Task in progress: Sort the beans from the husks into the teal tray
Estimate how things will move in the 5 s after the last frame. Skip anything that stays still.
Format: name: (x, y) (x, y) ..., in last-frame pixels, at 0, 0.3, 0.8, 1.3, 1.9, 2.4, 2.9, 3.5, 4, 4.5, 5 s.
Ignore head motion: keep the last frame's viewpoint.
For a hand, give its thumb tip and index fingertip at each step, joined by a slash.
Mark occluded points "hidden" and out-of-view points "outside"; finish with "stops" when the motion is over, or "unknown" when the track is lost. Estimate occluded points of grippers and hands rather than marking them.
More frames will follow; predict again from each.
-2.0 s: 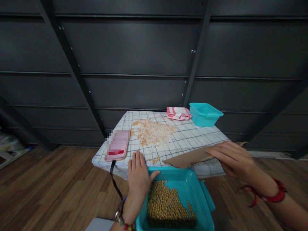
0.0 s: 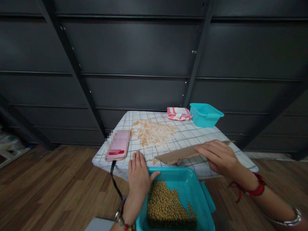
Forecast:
right hand: (211, 152)/(194, 150) (210, 152)/(194, 152) (209, 153)/(194, 153) (208, 153)/(194, 154) (214, 156)/(200, 154) (215, 157)/(200, 156) (213, 156)/(199, 155) (214, 156)/(200, 154) (215, 151)/(199, 150) (212, 153)/(197, 152) (211, 155)/(198, 154)

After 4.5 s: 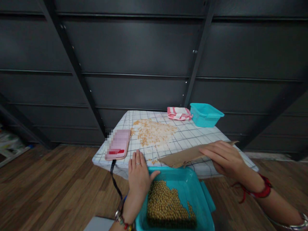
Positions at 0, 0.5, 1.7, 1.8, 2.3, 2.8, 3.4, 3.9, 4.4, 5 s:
brown cardboard sheet: (194, 154) (193, 155) (188, 157) (189, 157) (187, 155) (189, 154) (189, 155) (187, 155) (185, 158) (187, 152)
right hand: (214, 154)/(198, 152) (213, 155)/(199, 154) (210, 155)/(196, 155) (210, 156)/(197, 157) (208, 153)/(194, 153) (210, 153)/(195, 153) (211, 155)/(197, 154) (210, 153)/(194, 154) (209, 155)/(194, 157) (205, 151)/(191, 149)

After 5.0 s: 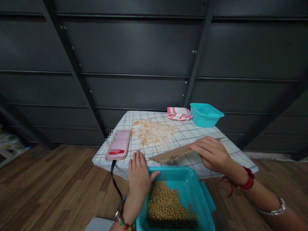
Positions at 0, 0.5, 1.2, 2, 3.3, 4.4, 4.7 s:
brown cardboard sheet: (184, 151) (186, 150) (183, 148) (183, 153) (195, 153) (190, 155) (188, 148)
right hand: (202, 149)/(188, 148) (202, 149)/(189, 148) (200, 148)/(187, 147) (202, 151)/(188, 152) (213, 154)/(199, 151) (209, 153)/(196, 152) (204, 150)/(191, 149)

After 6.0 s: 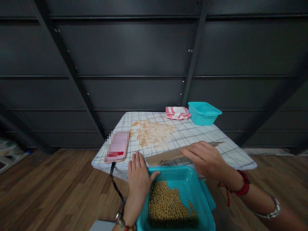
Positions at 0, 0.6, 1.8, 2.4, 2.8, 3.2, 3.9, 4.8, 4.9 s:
brown cardboard sheet: (180, 153) (175, 145) (184, 144) (190, 136) (181, 115) (186, 116) (182, 122) (178, 125) (178, 124)
left hand: (158, 168)/(140, 154) (158, 169)/(141, 154) (158, 170)/(141, 154) (160, 170)/(141, 154) (162, 169)/(143, 153) (166, 166)/(148, 150) (168, 168)/(149, 153) (165, 171)/(146, 155) (165, 171)/(146, 155)
right hand: (193, 152)/(182, 151) (187, 148)/(174, 144) (197, 146)/(184, 144) (206, 133)/(194, 133) (195, 111)/(188, 110) (194, 117)/(185, 113) (190, 122)/(180, 119) (186, 123)/(177, 121) (185, 122)/(176, 120)

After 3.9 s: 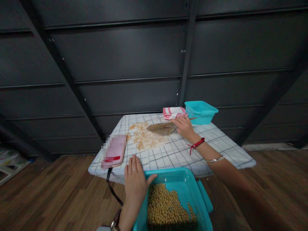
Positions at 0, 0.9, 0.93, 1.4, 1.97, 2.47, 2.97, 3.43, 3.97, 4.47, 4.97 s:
brown cardboard sheet: (170, 124) (165, 127) (165, 127) (152, 123) (147, 114) (133, 111) (135, 115) (137, 118) (131, 114) (130, 119) (130, 120)
left hand: (155, 172)/(137, 157) (153, 175)/(134, 160) (153, 175)/(134, 160) (151, 176)/(133, 159) (149, 175)/(131, 159) (142, 173)/(128, 157) (141, 174)/(127, 158) stops
right hand: (178, 124)/(168, 121) (173, 126)/(163, 124) (172, 125)/(162, 122) (159, 121)/(150, 120) (152, 113)/(144, 110) (131, 110)/(129, 107) unknown

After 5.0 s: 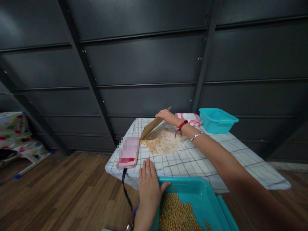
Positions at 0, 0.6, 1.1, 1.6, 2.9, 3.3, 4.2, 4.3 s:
brown cardboard sheet: (155, 123) (155, 127) (152, 130) (153, 133) (157, 137) (157, 136) (156, 136) (155, 136)
right hand: (162, 118)/(155, 120) (163, 119)/(156, 122) (158, 121)/(153, 126) (162, 124)/(155, 128) (161, 128)/(152, 129) stops

